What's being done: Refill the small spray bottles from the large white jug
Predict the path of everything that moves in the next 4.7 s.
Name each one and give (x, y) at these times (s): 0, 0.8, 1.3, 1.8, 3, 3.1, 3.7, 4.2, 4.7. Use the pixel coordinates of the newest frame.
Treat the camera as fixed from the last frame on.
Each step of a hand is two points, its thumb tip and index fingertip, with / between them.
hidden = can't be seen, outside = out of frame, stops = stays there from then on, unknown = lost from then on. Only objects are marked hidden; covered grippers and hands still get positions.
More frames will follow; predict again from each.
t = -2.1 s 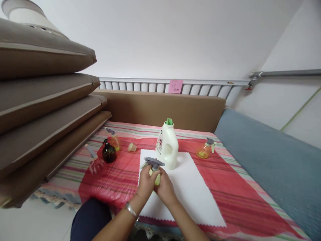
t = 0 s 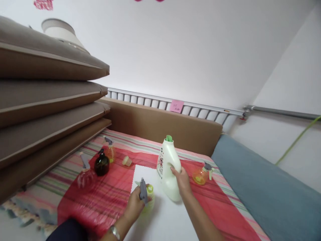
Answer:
large white jug with green spout: (169, 167) (205, 237) (203, 232) (201, 223) (199, 213) stops
right hand: (172, 167)/(174, 168) (201, 217)/(201, 209) (196, 211)/(199, 204) (196, 207)/(198, 196) (194, 200)/(200, 193) (194, 200)/(199, 193) (194, 200)/(199, 191) stops

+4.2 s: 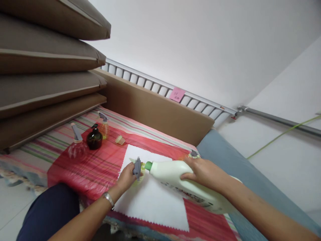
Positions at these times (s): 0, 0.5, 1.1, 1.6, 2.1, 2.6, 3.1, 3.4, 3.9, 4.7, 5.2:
large white jug with green spout: (188, 185) (188, 185) (188, 185) (187, 184) (188, 184) (187, 184) (188, 184) (188, 184) (187, 186) (182, 179) (163, 150)
right hand: (182, 176)/(187, 170) (182, 176)/(186, 169) (181, 175)/(186, 168) (182, 174)/(186, 168) (182, 174)/(187, 168) (182, 175)/(186, 168) (181, 174)/(186, 167) (181, 174)/(186, 168) (181, 176)/(185, 169) (190, 166)/(190, 166) (166, 149)/(168, 154)

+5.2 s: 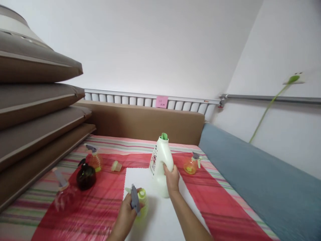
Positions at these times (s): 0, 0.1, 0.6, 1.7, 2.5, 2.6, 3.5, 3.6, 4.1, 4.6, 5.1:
large white jug with green spout: (161, 165) (161, 164) (159, 159) (158, 155) stops
yellow-green spray bottle body: (141, 207) (142, 207) (143, 205) (137, 214) (140, 205) stops
gray trigger spray head: (134, 198) (135, 200) (136, 199) (136, 192) (160, 172) (160, 168) (142, 179) stops
left hand: (143, 203)/(141, 190) (143, 203)/(140, 191) (143, 203)/(142, 191) (141, 202)/(142, 190) (141, 202)/(136, 181) (142, 202)/(136, 181) (142, 205)/(140, 190) stops
right hand: (165, 163)/(168, 167) (162, 163)/(166, 168) (160, 162)/(164, 166) (139, 194)/(137, 192) (161, 173)/(160, 171) (163, 171)/(161, 168) (143, 179)/(142, 177) (143, 178)/(142, 177) (142, 179)/(142, 178) (141, 182)/(141, 180) (141, 184)/(142, 183)

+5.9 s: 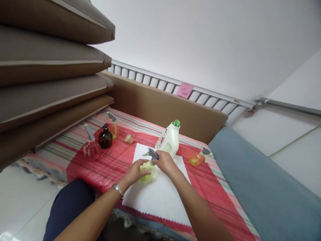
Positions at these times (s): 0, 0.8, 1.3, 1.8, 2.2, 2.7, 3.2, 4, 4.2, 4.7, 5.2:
left hand: (150, 173)/(149, 161) (151, 171)/(149, 159) (152, 168)/(151, 158) (154, 164)/(152, 159) stops

